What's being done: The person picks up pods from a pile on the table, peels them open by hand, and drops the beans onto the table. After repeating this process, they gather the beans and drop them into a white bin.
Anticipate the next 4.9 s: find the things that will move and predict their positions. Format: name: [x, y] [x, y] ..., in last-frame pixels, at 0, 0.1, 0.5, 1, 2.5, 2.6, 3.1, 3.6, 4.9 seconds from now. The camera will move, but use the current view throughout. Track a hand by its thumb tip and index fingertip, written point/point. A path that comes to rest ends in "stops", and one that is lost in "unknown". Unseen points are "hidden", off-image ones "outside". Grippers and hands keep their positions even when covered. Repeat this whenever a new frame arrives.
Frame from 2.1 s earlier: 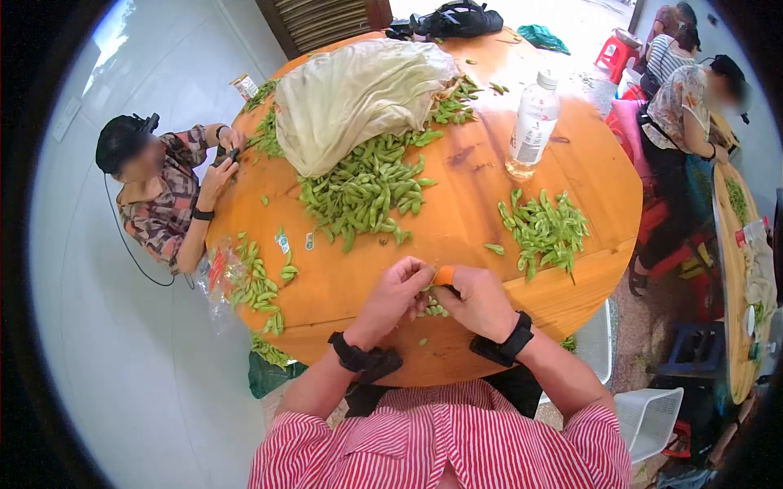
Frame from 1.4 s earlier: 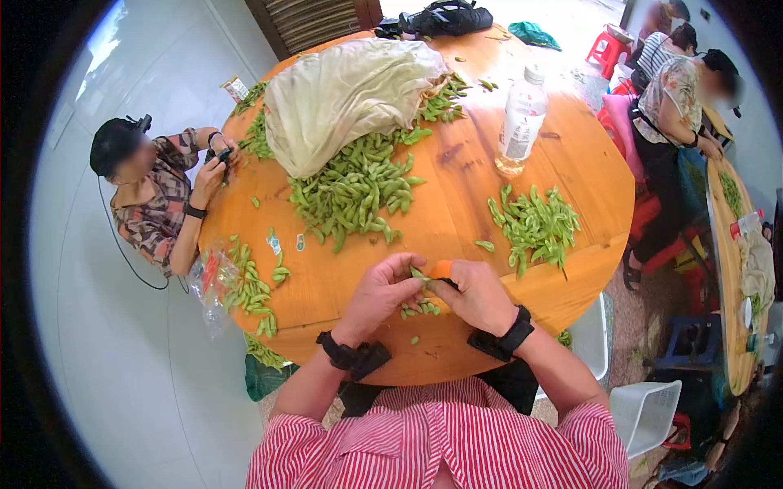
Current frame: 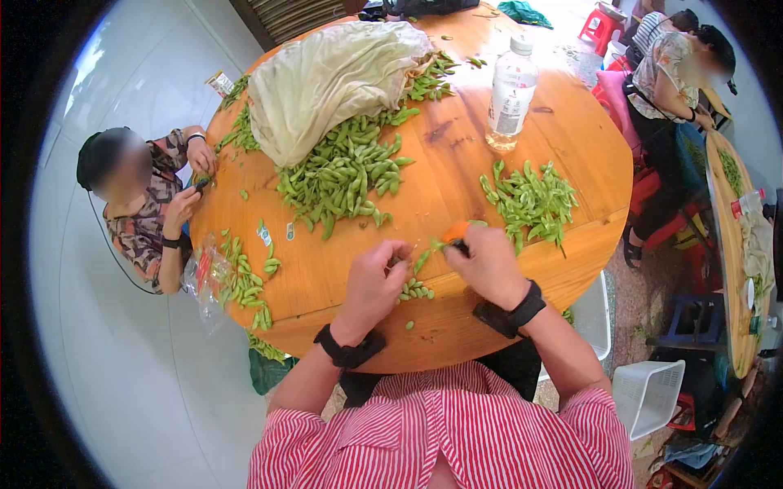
left hand: [404, 262]/[407, 254] [405, 267]/[405, 259] [420, 264]/[409, 257] [423, 271]/[424, 267] [404, 257]/[410, 266] [403, 255]/[408, 264] [405, 252]/[401, 254] [412, 257]/[412, 248] [417, 272]/[416, 267]
right hand: [450, 248]/[455, 240] [475, 232]/[479, 223] [494, 233]/[486, 219] [445, 267]/[441, 254] [423, 261]/[424, 254] [420, 259]/[425, 252] [419, 262]/[425, 257] [419, 265]/[428, 263] [427, 266]/[428, 271]

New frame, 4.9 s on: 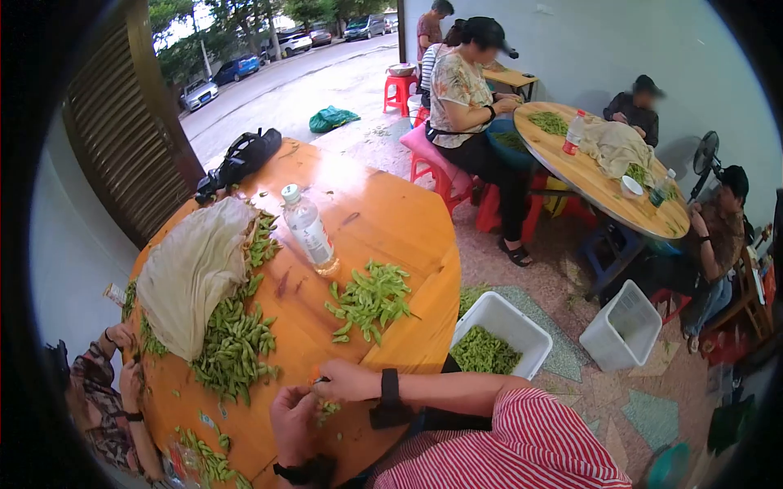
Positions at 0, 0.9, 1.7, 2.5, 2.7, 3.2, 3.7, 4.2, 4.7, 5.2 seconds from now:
green bean pod: hidden [274, 368] [306, 380] hidden hidden hidden hidden hidden hidden hidden
green bean pod: hidden hidden [269, 376] [269, 376] [275, 378] [303, 381] [309, 382] [314, 389] [315, 387] [322, 393]
left hand: [312, 394]/[310, 391] [277, 371]/[270, 365] [307, 385]/[307, 382] [300, 390]/[296, 381] [276, 385]/[269, 374] [306, 388]/[301, 384] [314, 389]/[305, 386] [310, 392]/[309, 391] [320, 394]/[317, 402] [328, 399]/[328, 404]
right hand: [318, 387]/[323, 390] [332, 366]/[331, 361] [311, 377]/[320, 371] [356, 312]/[353, 301] [344, 342]/[335, 337] [319, 381]/[313, 371] [318, 377]/[313, 370] [322, 384]/[317, 378] [322, 384]/[322, 377] [326, 387]/[324, 383]

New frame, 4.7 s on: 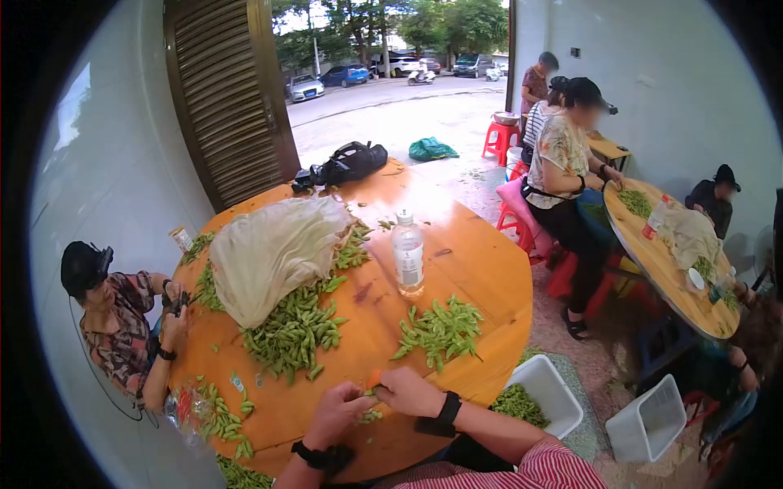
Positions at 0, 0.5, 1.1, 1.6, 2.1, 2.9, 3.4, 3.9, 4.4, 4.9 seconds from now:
green bean pod: [371, 391] [374, 398] [369, 398] [353, 380] [356, 383] [364, 391] hidden hidden hidden hidden
green bean pod: [316, 372] [316, 372] [316, 372] [316, 372] [316, 372] [316, 372] [316, 372] [315, 370] [352, 384] [366, 389]
left hand: [373, 398]/[367, 404] [376, 405]/[374, 410] [361, 398]/[370, 404] [349, 372]/[357, 378] [348, 377]/[358, 384] [357, 381]/[363, 385] [358, 399]/[362, 392] [316, 380]/[309, 370] [347, 386]/[351, 388] [362, 391]/[359, 389]
right hand: [376, 391]/[378, 385] [378, 395]/[377, 391] [373, 395]/[369, 398] [370, 382]/[364, 375] [366, 377]/[368, 373] [364, 380]/[375, 378] [418, 333]/[419, 320] [362, 410]/[362, 404] [370, 387]/[363, 375] [374, 389]/[379, 386]

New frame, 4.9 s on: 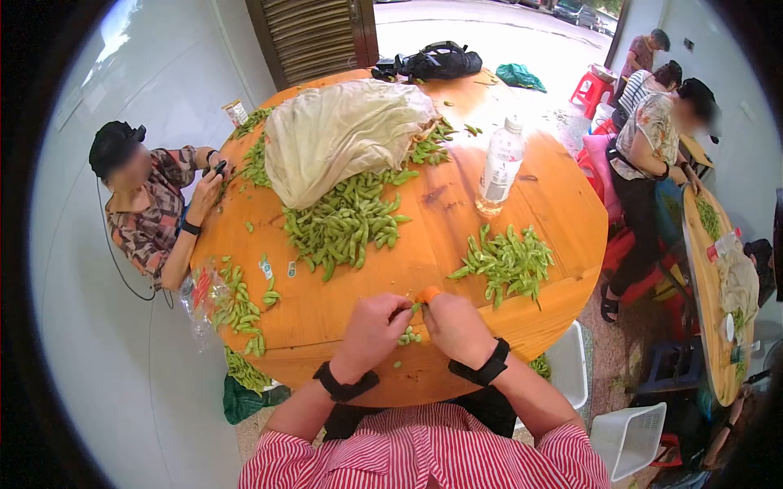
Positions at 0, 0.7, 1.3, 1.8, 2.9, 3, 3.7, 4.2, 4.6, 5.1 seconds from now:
green bean pod: hidden hidden hidden hidden hidden hidden hidden hidden [362, 254] [406, 298]
left hand: [411, 309]/[407, 305] [412, 316]/[407, 310] [402, 296]/[408, 310] [406, 298]/[403, 301] [393, 305]/[402, 300] [396, 306]/[404, 302] [379, 304]/[380, 296] [363, 270]/[358, 263] [364, 266]/[352, 261] [396, 299]/[403, 306]
right hand: [425, 309]/[430, 307] [429, 307]/[425, 306] [423, 305]/[423, 300] [415, 305]/[419, 300] [413, 304]/[408, 307] [414, 305]/[412, 306] [424, 305]/[422, 298] [433, 311]/[426, 304] [427, 314]/[423, 304] [431, 302]/[425, 290]

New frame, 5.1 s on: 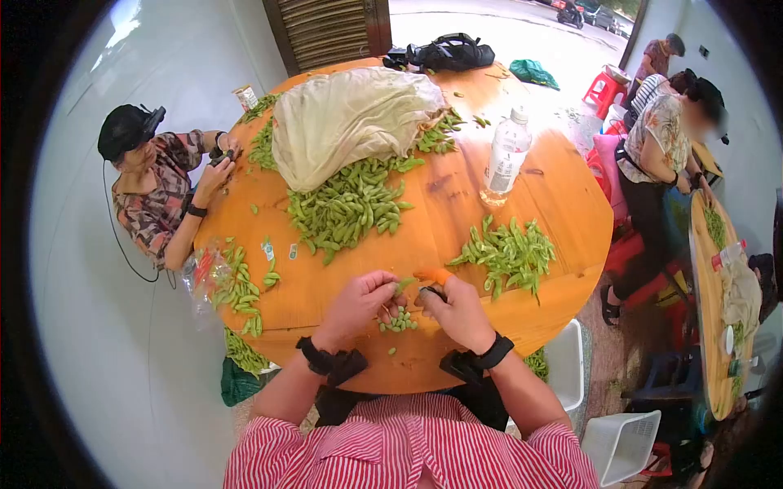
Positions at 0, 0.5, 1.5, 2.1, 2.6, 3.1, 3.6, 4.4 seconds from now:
green bean pod: [404, 284] [420, 291] [425, 286] [426, 293] [418, 296] [410, 300] [409, 296] [410, 293]
left hand: [393, 285]/[401, 292] [409, 293]/[416, 295] [416, 291]/[422, 289] [415, 299]/[417, 294] [410, 298]/[411, 298] [414, 306]/[409, 304] [398, 280]/[408, 288] [404, 294]/[421, 275]
right hand: [428, 290]/[423, 277] [431, 294]/[426, 289] [442, 294]/[439, 276] [439, 296]/[433, 289] [430, 295]/[425, 288] [424, 297]/[423, 292] [423, 294]/[424, 292] [411, 292]/[406, 291]

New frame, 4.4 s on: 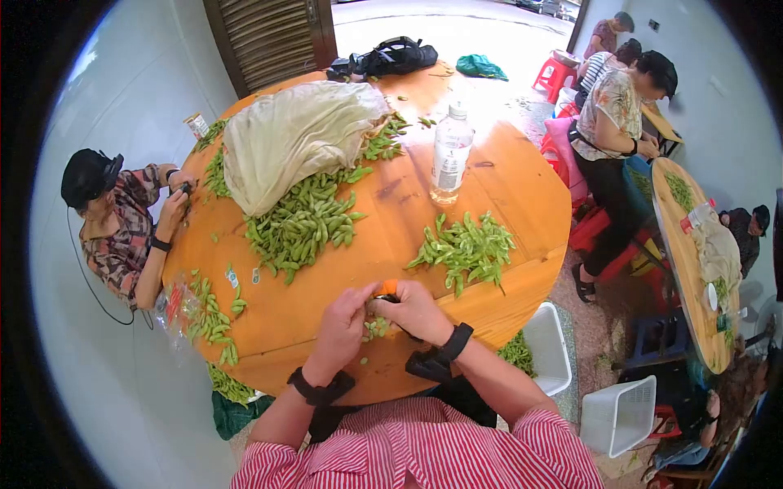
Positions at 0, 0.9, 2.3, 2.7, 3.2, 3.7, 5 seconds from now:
green bean pod: [371, 302] [364, 301] [369, 283] [382, 296] [382, 301] [384, 297] hidden
left hand: [364, 304]/[379, 282] [363, 307]/[368, 291] [364, 281]/[365, 286] [378, 303]/[375, 298] [376, 303]/[374, 300] [378, 300]/[373, 295] [362, 295]/[358, 285]
right hand: [371, 301]/[367, 301] [371, 300]/[376, 298] [397, 290]/[394, 275] [395, 299]/[396, 294] [390, 302]/[386, 295] [386, 302]/[381, 301] [434, 271]/[443, 271]

